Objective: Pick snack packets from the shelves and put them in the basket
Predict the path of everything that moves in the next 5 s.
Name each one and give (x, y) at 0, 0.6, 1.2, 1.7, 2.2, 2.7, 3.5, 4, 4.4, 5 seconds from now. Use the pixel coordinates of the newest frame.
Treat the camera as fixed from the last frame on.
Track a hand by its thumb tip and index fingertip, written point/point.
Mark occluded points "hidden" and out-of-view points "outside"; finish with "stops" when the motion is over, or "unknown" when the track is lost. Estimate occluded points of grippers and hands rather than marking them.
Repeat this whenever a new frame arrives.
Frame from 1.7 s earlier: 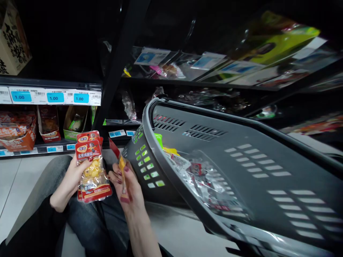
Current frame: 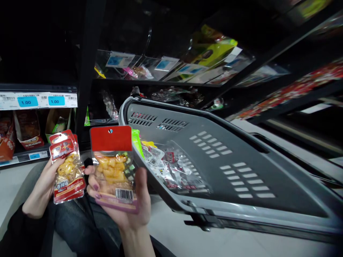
bunch of red snack packets: (68, 168) (67, 168) (68, 169) (69, 169) (67, 169) (69, 170) (82, 179) (86, 187) (71, 172) (69, 174)
red chicken snack packet: (114, 170) (94, 168) (96, 166) (132, 188) hidden (139, 142) hidden hidden hidden hidden
red chicken snack packet: hidden hidden hidden hidden hidden hidden (83, 181) (96, 168) (101, 170) (92, 189)
left hand: (66, 159)/(66, 151) (65, 159)/(65, 150) (66, 159)/(65, 149) (67, 160)/(67, 154) (65, 160)/(65, 152) (68, 162)/(67, 152) (84, 170)/(80, 160) (88, 176)/(82, 162) (75, 164)/(68, 152) (79, 169)/(72, 157)
right hand: (141, 162)/(100, 158) (99, 169)/(99, 163) (100, 167)/(100, 162) (124, 168)/(107, 168) unknown

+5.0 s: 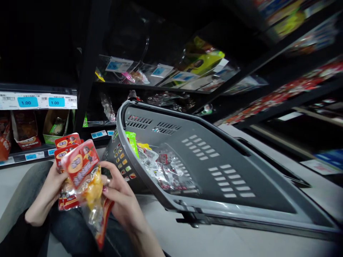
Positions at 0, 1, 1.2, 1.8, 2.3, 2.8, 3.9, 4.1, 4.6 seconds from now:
bunch of red snack packets: (67, 175) (71, 174) (72, 174) (74, 174) (78, 176) (77, 175) (74, 172) stops
red chicken snack packet: (91, 189) (84, 191) (138, 166) hidden hidden hidden hidden hidden hidden
red chicken snack packet: hidden hidden hidden hidden (80, 177) (100, 166) (144, 186) stops
right hand: (103, 185)/(100, 166) (107, 185)/(106, 187) (169, 182)/(170, 189) unknown

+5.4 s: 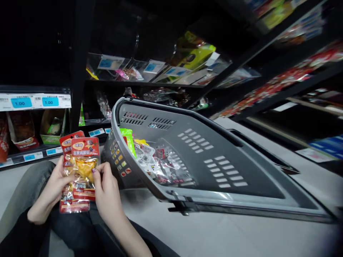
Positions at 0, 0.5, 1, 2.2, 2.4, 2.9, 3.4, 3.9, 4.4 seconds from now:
bunch of red snack packets: (71, 175) (59, 166) (71, 184) (67, 172) (68, 171) (67, 173) (65, 175) (66, 188) (65, 190)
red chicken snack packet: (85, 168) (105, 164) (89, 169) hidden hidden hidden hidden hidden hidden
red chicken snack packet: hidden hidden hidden (94, 172) (114, 183) (134, 185) (95, 177) (91, 170) (86, 178)
left hand: (80, 174)/(73, 152) (63, 167)/(61, 154) (79, 184)/(82, 168) (69, 161)/(67, 158) (70, 162)/(68, 158) (71, 164)/(68, 158) (69, 165)/(69, 155) (71, 177)/(72, 168) (75, 178)/(77, 166)
right hand: (98, 170)/(97, 175) (109, 173)/(107, 176) (99, 169)/(96, 168) (104, 167)/(103, 167) (102, 173)/(99, 176) (121, 159)/(118, 191) (113, 174)/(108, 173) (104, 171)/(98, 168) (95, 171)/(88, 171)

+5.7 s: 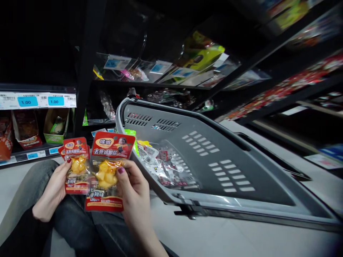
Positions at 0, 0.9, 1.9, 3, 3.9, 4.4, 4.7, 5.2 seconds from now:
bunch of red snack packets: (77, 166) (76, 168) hidden (79, 172) (86, 182) (91, 179) (83, 175) (74, 167)
red chicken snack packet: (108, 172) (176, 200) (121, 191) (95, 171) hidden hidden hidden hidden
red chicken snack packet: hidden hidden hidden hidden (90, 185) (93, 181) (87, 179) (106, 179)
right hand: (119, 166)/(114, 166) (151, 175)/(148, 197) (137, 184)/(132, 195) (91, 175)/(88, 161) (91, 171)/(91, 157) (105, 161)/(94, 155) (95, 170)/(98, 167) (118, 165)/(115, 172)

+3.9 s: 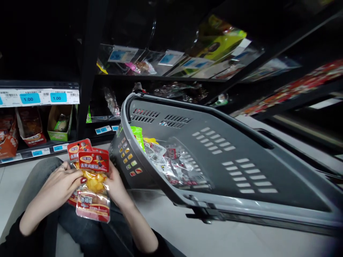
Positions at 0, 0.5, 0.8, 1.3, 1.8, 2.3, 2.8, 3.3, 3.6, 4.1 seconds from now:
bunch of red snack packets: (90, 180) (95, 177) (87, 173) (77, 165) (81, 171) (82, 173) (81, 175) (84, 176) (88, 182) (89, 181)
red chicken snack packet: (94, 183) (98, 179) (91, 177) (111, 177) (114, 182) (117, 192) (179, 216) (115, 194) (91, 179) hidden
left hand: (81, 177)/(84, 182) (90, 173)/(93, 167) (86, 171)/(88, 165) (80, 165)/(83, 161) (84, 177)/(85, 151) (83, 169)/(84, 156) (82, 168)/(82, 157) (87, 172)/(74, 145) (90, 176)/(87, 155) (94, 180)/(91, 166)
right hand: (95, 169)/(95, 155) (110, 159)/(98, 153) (99, 168)/(103, 165) (123, 163)/(120, 171) (129, 166)/(124, 171) (127, 167)/(122, 168) (165, 187)/(142, 202) (125, 168)/(121, 180) (104, 167)/(101, 174) (100, 167)/(100, 171)

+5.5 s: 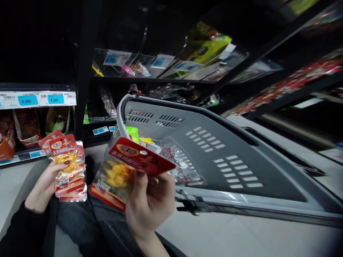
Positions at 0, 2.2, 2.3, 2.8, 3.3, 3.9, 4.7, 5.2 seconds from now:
bunch of red snack packets: (67, 166) (81, 178) (81, 181) (74, 179) (75, 178) stops
red chicken snack packet: (124, 176) (133, 138) (133, 138) (133, 138) (133, 138) (133, 138) (133, 138) hidden
red chicken snack packet: hidden (82, 178) (83, 179) (91, 175) (104, 180) (173, 211) (257, 218) (136, 141)
left hand: (71, 166)/(71, 155) (86, 177)/(86, 166) (88, 179)/(89, 168) (76, 162)/(80, 158) (81, 165)/(82, 161) stops
right hand: (136, 169)/(136, 173) (120, 174)/(117, 175) (95, 185)/(97, 177) (101, 165)/(103, 169) (116, 167)/(121, 170) (155, 177)/(132, 185) (274, 179)/(222, 180) (145, 141)/(142, 144)

